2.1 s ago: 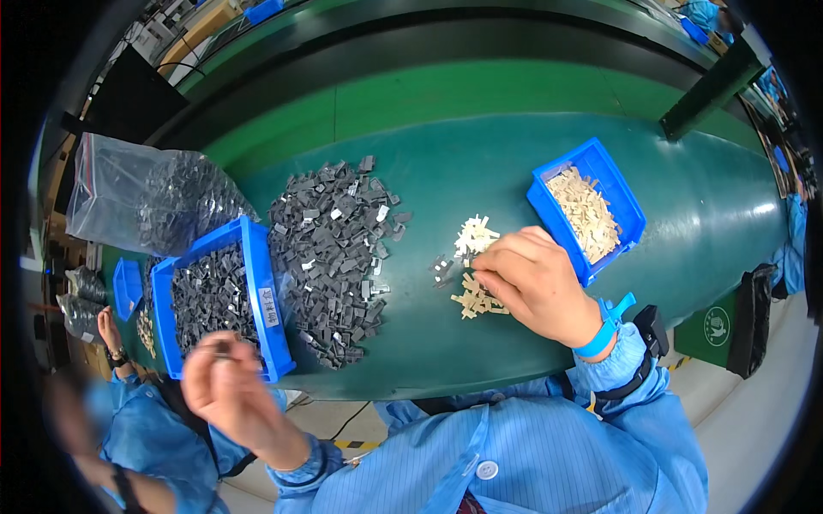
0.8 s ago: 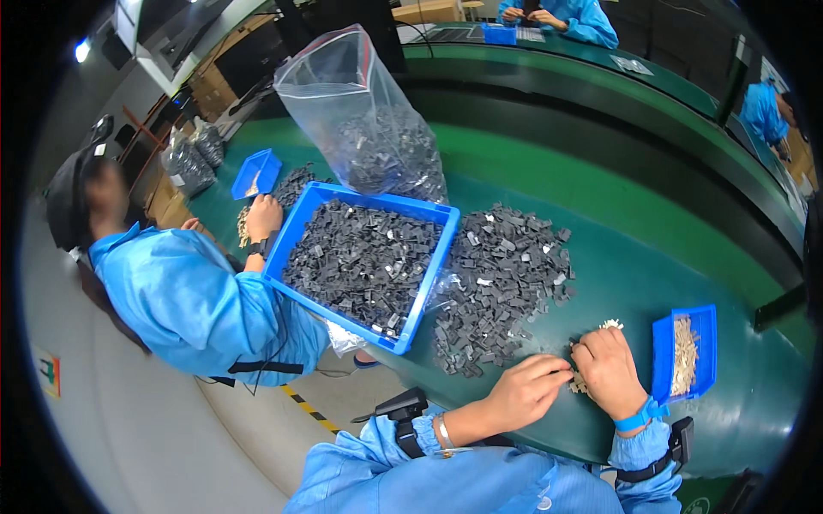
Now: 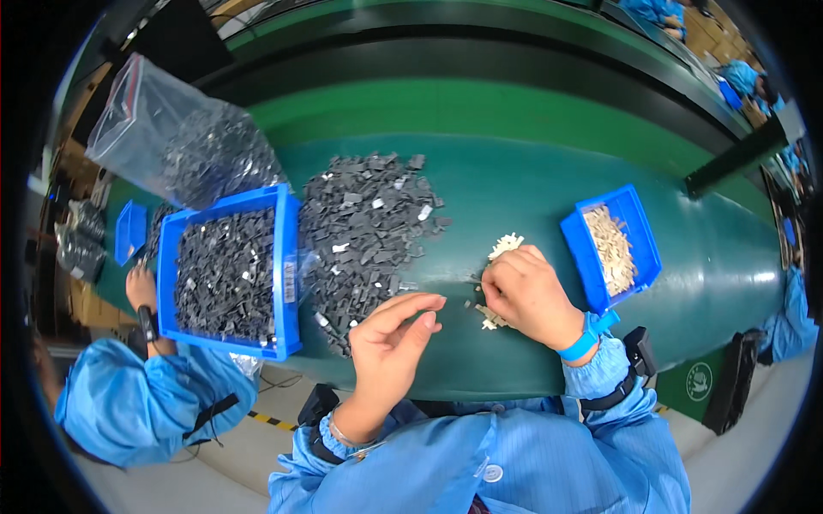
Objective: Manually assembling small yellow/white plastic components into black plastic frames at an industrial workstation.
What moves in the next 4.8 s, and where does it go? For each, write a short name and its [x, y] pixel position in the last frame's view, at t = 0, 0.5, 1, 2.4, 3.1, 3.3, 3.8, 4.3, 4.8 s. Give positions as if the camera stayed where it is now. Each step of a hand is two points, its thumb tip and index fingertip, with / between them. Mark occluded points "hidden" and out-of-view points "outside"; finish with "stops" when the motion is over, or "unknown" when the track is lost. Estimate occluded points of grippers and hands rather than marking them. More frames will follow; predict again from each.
small black adhesive strip with yellow backing: hidden [490, 303] [489, 327] [477, 327] [479, 330] [454, 309] [468, 328] [472, 342] [500, 364]
left hand: [432, 316]/[439, 296] [477, 313]/[493, 299] [481, 337]/[491, 328] [469, 338]/[473, 322] [474, 340]/[480, 321] [446, 322]/[452, 307] [454, 336]/[466, 329] [451, 351]/[474, 353] [480, 375]/[500, 377]
right hand: [493, 294]/[497, 289] [493, 308]/[498, 305] [500, 332]/[500, 316] [493, 333]/[486, 326] [493, 332]/[477, 327] [539, 310]/[534, 301] [646, 256]/[650, 252] [645, 250]/[647, 244] [520, 364]/[519, 354]

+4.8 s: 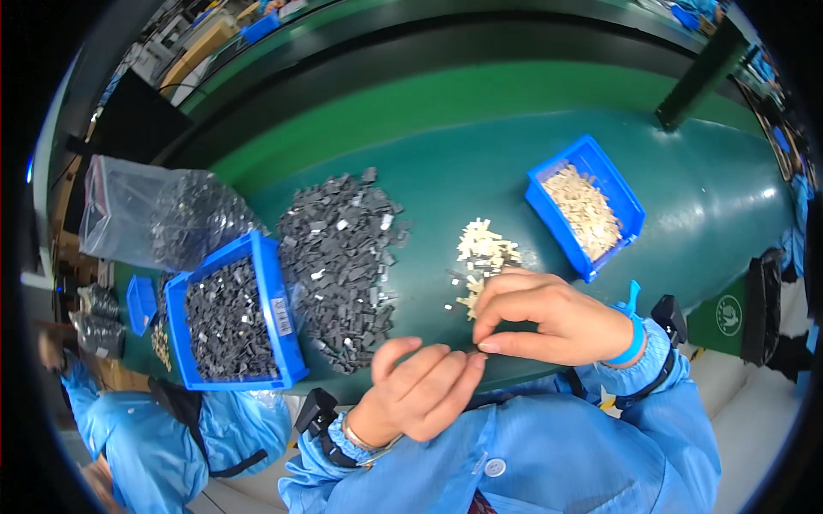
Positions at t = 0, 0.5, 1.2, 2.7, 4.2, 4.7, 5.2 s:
small black adhesive strip with yellow backing: [475, 351] hidden hidden [468, 304] [470, 337] [457, 322] [233, 326]
small black plastic frame: hidden hidden hidden [461, 323] [467, 340] [455, 325] [233, 327]
left hand: [463, 365]/[477, 364] [419, 265]/[407, 237] [414, 255]/[412, 250] [461, 340]/[454, 307] [469, 347]/[458, 303] [439, 339]/[455, 315] [239, 342]/[227, 320]
right hand: [491, 348]/[491, 338] [509, 273]/[511, 271] [514, 285]/[517, 271] [477, 319]/[478, 311] [474, 327]/[479, 332] [470, 322]/[469, 326] [478, 274]/[476, 267]

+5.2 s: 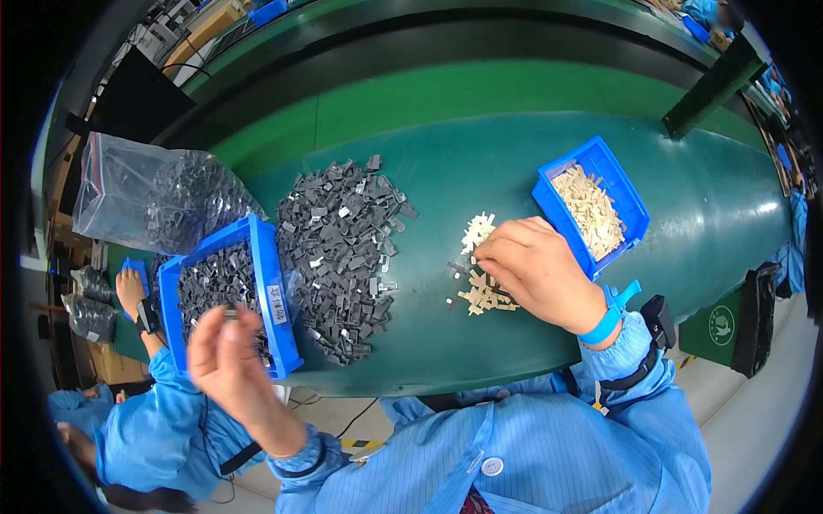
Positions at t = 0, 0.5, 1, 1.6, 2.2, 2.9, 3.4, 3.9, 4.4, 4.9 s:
small black adhesive strip with yellow backing: hidden hidden hidden [482, 294] [440, 327] [430, 310] [426, 310] [463, 292] [457, 283] [459, 282]
left hand: [235, 329]/[224, 306] [295, 304]/[284, 274] [432, 306]/[423, 272] [481, 310]/[490, 301] [440, 339]/[445, 324] [416, 321]/[438, 320] [418, 323]/[438, 320] [454, 311]/[464, 296] [460, 308]/[457, 289] [458, 305]/[464, 287]
right hand: [487, 269]/[486, 262] [477, 281]/[479, 276] [480, 269]/[477, 266] [492, 300]/[491, 295] [461, 333]/[447, 317] [621, 197]/[621, 193] [440, 324]/[439, 306] [474, 304]/[484, 299] [473, 297]/[469, 291] [473, 297]/[468, 294]

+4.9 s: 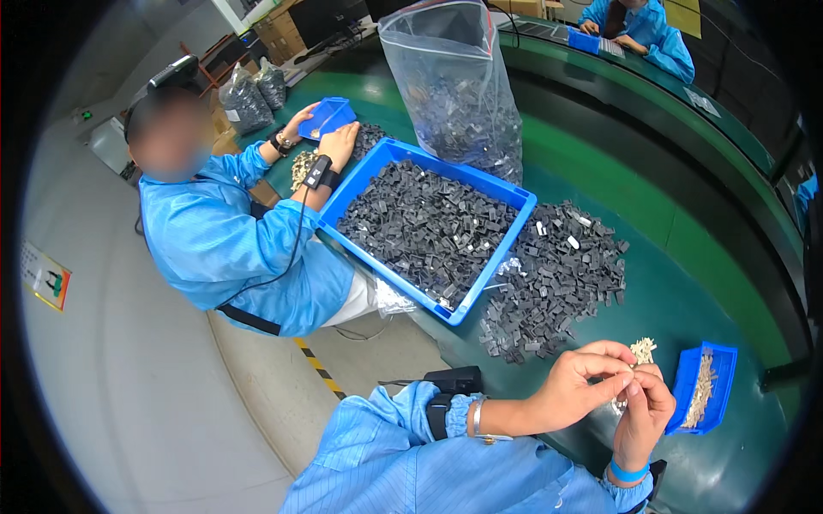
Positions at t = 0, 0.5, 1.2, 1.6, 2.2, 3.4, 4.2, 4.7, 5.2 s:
small black adhesive strip with yellow backing: [633, 369] [617, 377] [591, 390] [586, 403] [636, 360] hidden hidden [650, 397] [623, 386]
small black plastic frame: hidden hidden hidden hidden hidden [623, 310] [623, 367] [619, 401] [612, 391]
left hand: [622, 382]/[633, 374] [613, 356]/[621, 350] [573, 404]/[586, 407] [565, 415]/[576, 418] [568, 302]/[579, 288] [610, 309]/[618, 294] [616, 392]/[627, 388] [605, 404]/[622, 387] [601, 401]/[616, 379]
right hand: [630, 384]/[628, 380] [724, 392]/[723, 398] [624, 400]/[625, 391] [601, 410]/[600, 405] [631, 371]/[636, 369] [635, 364]/[637, 366] [614, 406]/[653, 382] [617, 415]/[649, 395] [621, 399]/[626, 395]

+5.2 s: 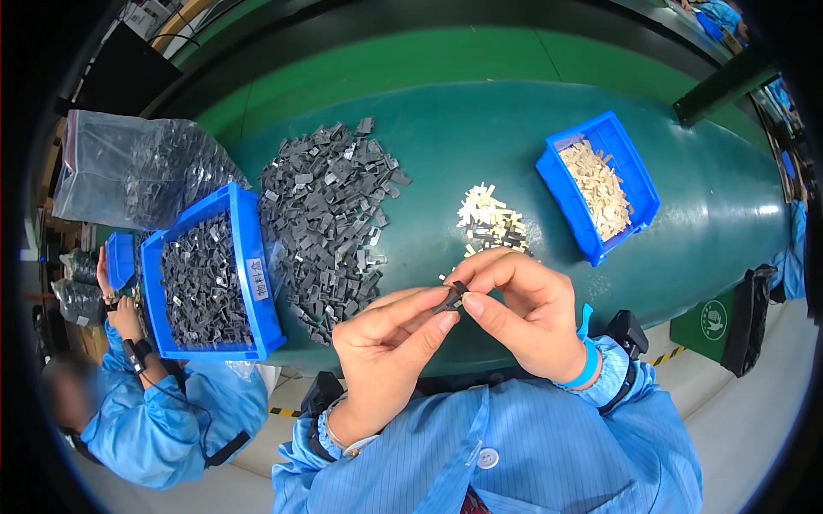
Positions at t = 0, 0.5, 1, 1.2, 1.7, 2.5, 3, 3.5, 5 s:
small black adhesive strip with yellow backing: [459, 288] [459, 290] [464, 303] [464, 322] [448, 314] [232, 322] hidden hidden hidden
small black plastic frame: [450, 302] [450, 304] [457, 314] [460, 328] [448, 316] [232, 324] hidden hidden hidden
left hand: [447, 322]/[442, 287] [449, 324]/[444, 292] [451, 336]/[449, 307] [454, 345]/[457, 313] [451, 330]/[446, 289] [240, 339]/[226, 314] [239, 305]/[219, 274] [422, 303]/[419, 269] [450, 319]/[459, 311]
right hand: [470, 303]/[471, 294] [464, 307]/[473, 296] [464, 315]/[472, 298] [479, 319]/[470, 317] [458, 306]/[461, 311] [489, 269]/[493, 260] [473, 278]/[462, 267] [464, 253]/[462, 246] [464, 315]/[462, 301]

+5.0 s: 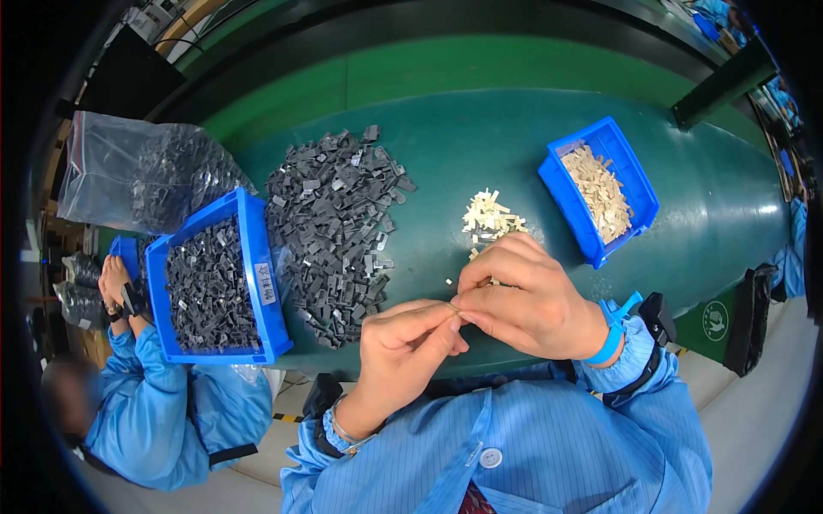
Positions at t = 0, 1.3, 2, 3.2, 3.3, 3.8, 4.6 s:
small black adhesive strip with yellow backing: [454, 308] [448, 302] [450, 298] [465, 337] [468, 342] [514, 233] [503, 280]
left hand: [456, 321]/[465, 313] [439, 314]/[442, 296] [441, 307]/[448, 289] [445, 350]/[467, 356] [447, 354]/[469, 354] [415, 194]/[404, 183] [465, 324]/[478, 293]
right hand: [470, 317]/[469, 303] [467, 308]/[458, 303] [461, 302]/[448, 298] [485, 332]/[485, 321] [490, 335]/[494, 327] [525, 244]/[525, 242] [498, 320]/[512, 279]

